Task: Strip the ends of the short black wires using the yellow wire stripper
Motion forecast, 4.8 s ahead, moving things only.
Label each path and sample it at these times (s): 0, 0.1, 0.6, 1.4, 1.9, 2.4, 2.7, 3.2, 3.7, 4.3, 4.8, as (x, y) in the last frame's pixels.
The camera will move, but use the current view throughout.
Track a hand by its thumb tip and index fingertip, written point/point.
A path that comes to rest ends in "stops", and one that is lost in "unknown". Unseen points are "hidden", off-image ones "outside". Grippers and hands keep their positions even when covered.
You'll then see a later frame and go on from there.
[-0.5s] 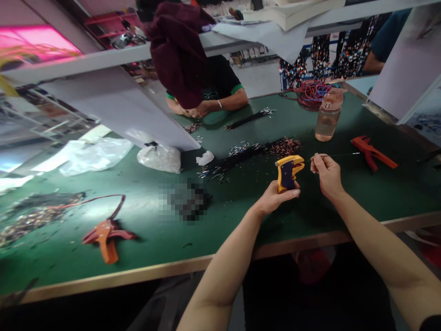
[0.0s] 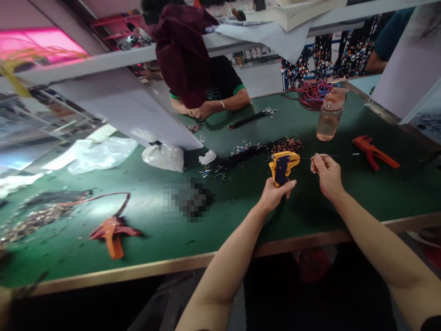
short black wire: (329, 156) (331, 155) (334, 175) (335, 156) (333, 156) (332, 156) (332, 156) (338, 168) (323, 191) (318, 193) (317, 193)
left hand: (298, 181)/(288, 192) (297, 182)/(292, 185) (298, 184)/(294, 177) (303, 192)/(300, 185) (303, 191)/(299, 192) (303, 189)/(295, 196) (302, 184)/(291, 195) (298, 184)/(294, 177) (302, 187)/(297, 181) (298, 181)/(292, 183) (294, 180)/(287, 192)
right hand: (314, 154)/(312, 161) (317, 152)/(313, 159) (307, 166)/(305, 169) (317, 152)/(316, 158) (315, 154)/(314, 161) (316, 155)/(313, 161) (316, 154)/(314, 161) (311, 163)/(309, 166) (298, 176)/(298, 178) (297, 176)/(296, 181) (296, 178)/(295, 182)

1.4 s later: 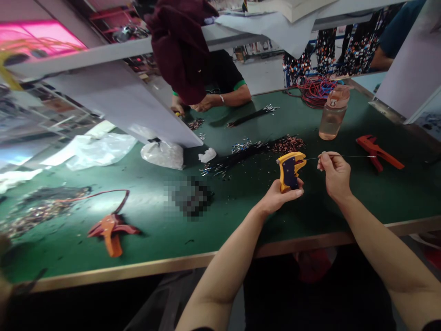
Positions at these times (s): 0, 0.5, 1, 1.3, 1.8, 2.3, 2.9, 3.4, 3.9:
yellow and blue wire stripper: (289, 172) (290, 173) (289, 174) (287, 171) (280, 165) (285, 168) (281, 167) (280, 167) (261, 161)
short black wire: (339, 156) (336, 157) (336, 156) (335, 156) (342, 169) (325, 192) (321, 195) (320, 194) (329, 183)
left hand: (305, 193)/(302, 186) (306, 193)/(301, 193) (306, 190)/(297, 197) (304, 184)/(292, 196) (300, 184)/(296, 177) (304, 187)/(299, 181) (300, 182)/(294, 183) (296, 180)/(289, 192) (282, 173)/(280, 171)
right hand: (321, 152)/(319, 158) (318, 154)/(317, 161) (319, 155)/(316, 161) (319, 154)/(317, 161) (314, 163)/(311, 166) (301, 177)/(300, 179) (299, 177)/(298, 181) (298, 179)/(297, 182) (303, 171)/(301, 174)

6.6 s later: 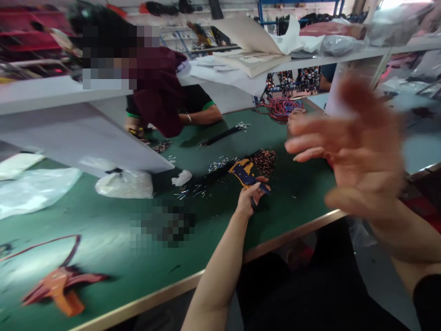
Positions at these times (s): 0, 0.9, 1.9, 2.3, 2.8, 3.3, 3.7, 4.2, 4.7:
yellow and blue wire stripper: (245, 175) (258, 180) (264, 182) (266, 183) (248, 176) (255, 177) (256, 177) (252, 177) (246, 176)
short black wire: (274, 189) (298, 164) (295, 165) (295, 166) (296, 165) (291, 175) (288, 181) (287, 183) (288, 179)
left hand: (260, 184)/(261, 180) (270, 194)/(271, 185) (277, 194)/(272, 196) (279, 192)/(272, 202) (265, 184)/(264, 182) (272, 188)/(268, 182) (272, 188)/(268, 183) (269, 184)/(265, 188) (264, 182)/(260, 186)
right hand: (374, 162)/(333, 165) (296, 159)/(292, 165) (292, 162)/(288, 168) (293, 161)/(290, 168) (293, 162)/(289, 168) (282, 176)/(278, 177) (277, 183)/(272, 184) (276, 185)/(271, 186) (279, 180)/(275, 182)

